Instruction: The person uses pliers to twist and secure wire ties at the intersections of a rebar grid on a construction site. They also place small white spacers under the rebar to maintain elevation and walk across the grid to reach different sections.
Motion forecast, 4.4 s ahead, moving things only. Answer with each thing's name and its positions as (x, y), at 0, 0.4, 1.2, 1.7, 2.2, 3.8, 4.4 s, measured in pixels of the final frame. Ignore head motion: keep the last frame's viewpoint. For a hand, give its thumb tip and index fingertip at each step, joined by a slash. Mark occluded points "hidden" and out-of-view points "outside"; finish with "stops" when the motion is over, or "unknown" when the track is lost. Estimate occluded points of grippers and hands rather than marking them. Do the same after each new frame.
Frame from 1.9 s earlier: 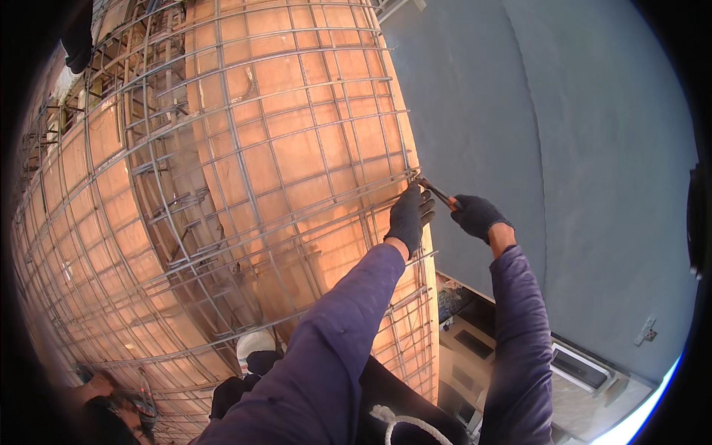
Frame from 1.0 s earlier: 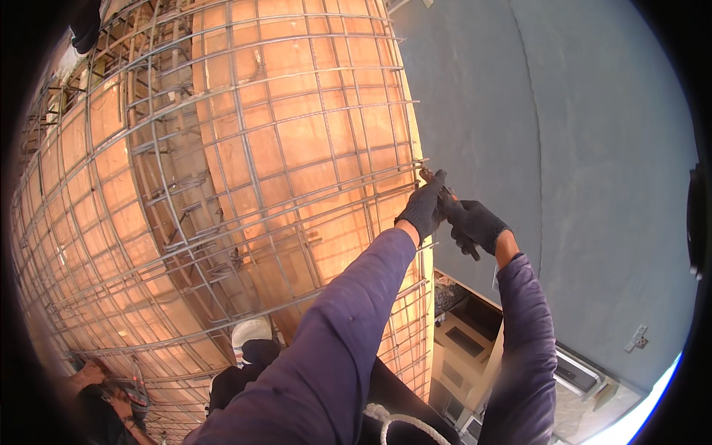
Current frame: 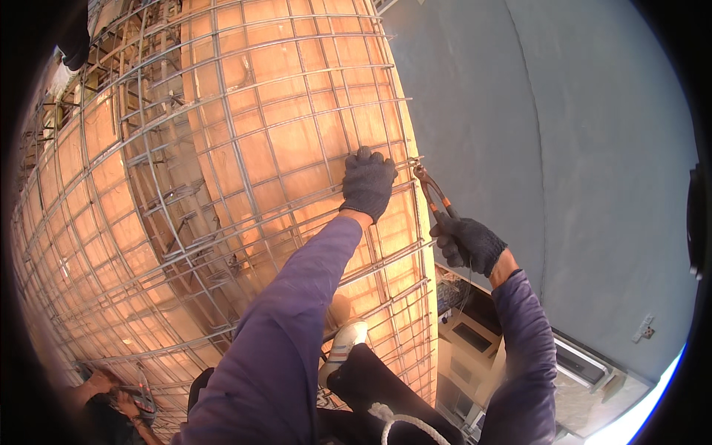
pliers with orange and black handles: (437, 201) (446, 198) (419, 220) (420, 209) (421, 206) (443, 206) (431, 205)
left hand: (394, 176)/(387, 171) (387, 172)/(384, 172) (444, 177)/(435, 157) (403, 334)/(410, 314) (265, 184)/(247, 158) (443, 174)/(439, 192) (387, 168)/(396, 182)
right hand: (440, 214)/(437, 234) (454, 215)/(456, 227) (431, 227)/(426, 235) (429, 223)/(429, 229) (426, 220)/(427, 234) (445, 226)/(449, 231) (440, 222)/(430, 231)

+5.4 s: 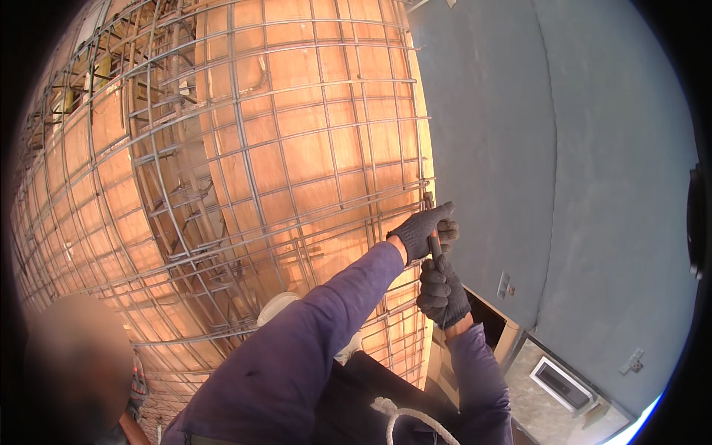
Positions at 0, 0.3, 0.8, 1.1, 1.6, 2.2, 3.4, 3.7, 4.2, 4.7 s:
pliers with orange and black handles: (434, 237) (440, 227) (432, 237) (436, 233) (440, 229) (444, 232) (445, 226) (448, 222) (438, 225) (430, 231)
left hand: (450, 204)/(449, 219) (448, 204)/(435, 216) (441, 209)/(443, 223) (439, 210)/(434, 227) (446, 209)/(442, 221) (448, 211)/(448, 225) (453, 204)/(452, 220) (451, 202)/(454, 219) (376, 203)/(361, 198) (377, 195)/(360, 195)
right hand: (440, 257)/(440, 265) (443, 260)/(439, 267) (441, 249)/(423, 263) (448, 241)/(443, 256) (452, 242)/(451, 255) (451, 246)/(449, 255) (438, 264)/(462, 238) (446, 253)/(466, 239) (449, 252)/(453, 248) (427, 241)/(411, 249)

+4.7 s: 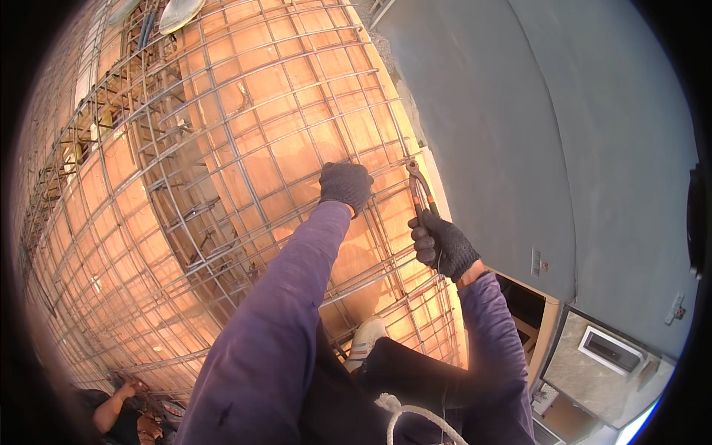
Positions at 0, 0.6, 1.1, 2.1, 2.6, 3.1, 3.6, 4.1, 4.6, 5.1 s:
pliers with orange and black handles: (423, 200) (422, 198) (433, 198) (434, 198) (429, 200) (432, 201) (431, 200) (430, 203) (430, 203) (421, 220)
left hand: (370, 181)/(355, 186) (432, 178)/(430, 200) (443, 183)/(441, 195) (443, 176)/(447, 193) (438, 178)/(434, 195) (436, 174)/(436, 189) (438, 177)/(438, 190) (437, 178)/(436, 194) (437, 180)/(436, 197) (435, 205)/(432, 222)
right hand: (422, 211)/(409, 222) (437, 214)/(422, 217) (432, 233)/(447, 227) (438, 237)/(449, 234) (429, 219)/(427, 237) (435, 208)/(431, 232) (435, 213)/(432, 237) (430, 221)/(429, 237) (429, 214)/(430, 241) (430, 229)/(430, 260)

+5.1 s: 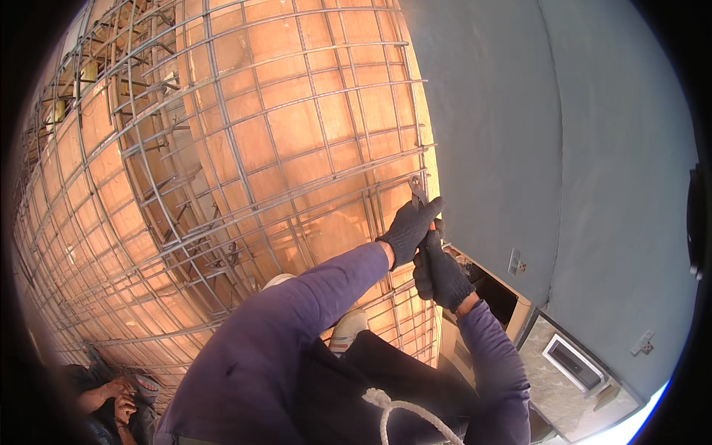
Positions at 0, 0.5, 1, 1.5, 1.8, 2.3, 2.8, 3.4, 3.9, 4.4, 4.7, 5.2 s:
pliers with orange and black handles: (426, 220) (510, 314) (429, 337) (372, 313) (371, 314) (404, 322) (412, 329) stops
long steel rebar with hooked end: (206, 326) (206, 326) (206, 326) (299, 264) (319, 261) (316, 266) (296, 289) (237, 320) (244, 313) (233, 316) (223, 309) (221, 302)
left hand: (441, 204)/(434, 221) (357, 167)/(336, 160) (349, 161)/(327, 150) (355, 303)/(339, 294) (367, 287)/(360, 285) (365, 290)/(358, 290) (358, 271)/(353, 270) (314, 335)/(302, 326) (311, 310)/(316, 313) (351, 322)/(339, 292) (339, 273)/(334, 263) (335, 260)/(327, 257)
right hand: (433, 230)/(427, 263) (505, 330)/(522, 327) (418, 355)/(417, 349) (357, 327)/(344, 326) (349, 332)/(347, 325) (390, 332)/(398, 336) (355, 331)/(347, 320) (359, 331)/(350, 324) (365, 337)/(359, 333) (426, 355)/(423, 350) (439, 335)/(432, 331) (460, 263)/(454, 260)

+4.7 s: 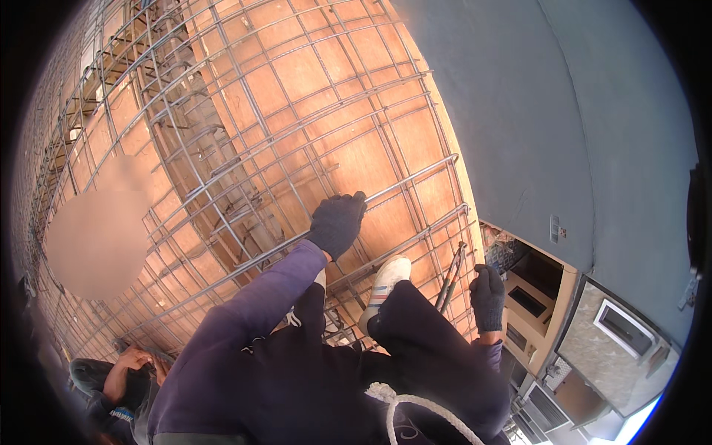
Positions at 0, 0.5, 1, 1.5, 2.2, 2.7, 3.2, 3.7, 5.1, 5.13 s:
long steel rebar with hooked end: (250, 265) (249, 261) (270, 251) (269, 252) (275, 261) (254, 273) (269, 270) (262, 260) stops
left hand: (365, 209)/(359, 202) (361, 200)/(353, 201) (371, 204)/(367, 203) (377, 204)/(375, 203) (383, 207)/(378, 206) (297, 237)/(283, 216) (262, 269)/(248, 258) (260, 262)/(251, 256) stops
right hand: (483, 273)/(475, 271) (489, 190)/(483, 191) (453, 137)/(464, 159) (463, 135)/(465, 152) (461, 149)/(469, 150) (476, 151)/(473, 153) (474, 153)/(475, 167) (469, 137)/(470, 152) (458, 139)/(462, 156) (458, 139)/(462, 156)

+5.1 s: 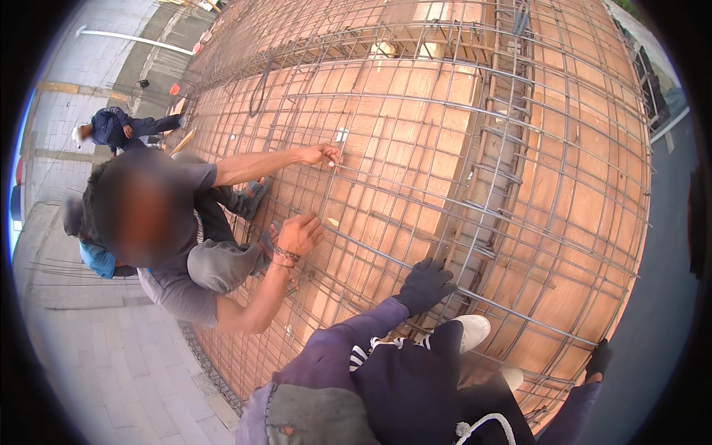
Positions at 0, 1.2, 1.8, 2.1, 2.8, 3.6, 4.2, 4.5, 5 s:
long steel rebar with hooked end: (445, 284) (457, 281) (451, 270) (450, 270) (453, 281) (443, 279) stops
left hand: (453, 287)/(448, 277) (476, 297)/(475, 287) (481, 307)/(479, 287) (484, 307)/(483, 284) (479, 309)/(476, 287) (475, 303)/(475, 284) (547, 274)/(560, 245) (517, 294)/(530, 283) (517, 255)/(522, 271)
right hand: (605, 335)/(595, 349) (609, 331)/(600, 341) (612, 327)/(605, 335) (614, 326)/(607, 334) (611, 329)/(603, 341) (634, 340)/(634, 337) (587, 325)/(593, 322) (587, 334)/(590, 328) (595, 311)/(595, 308)

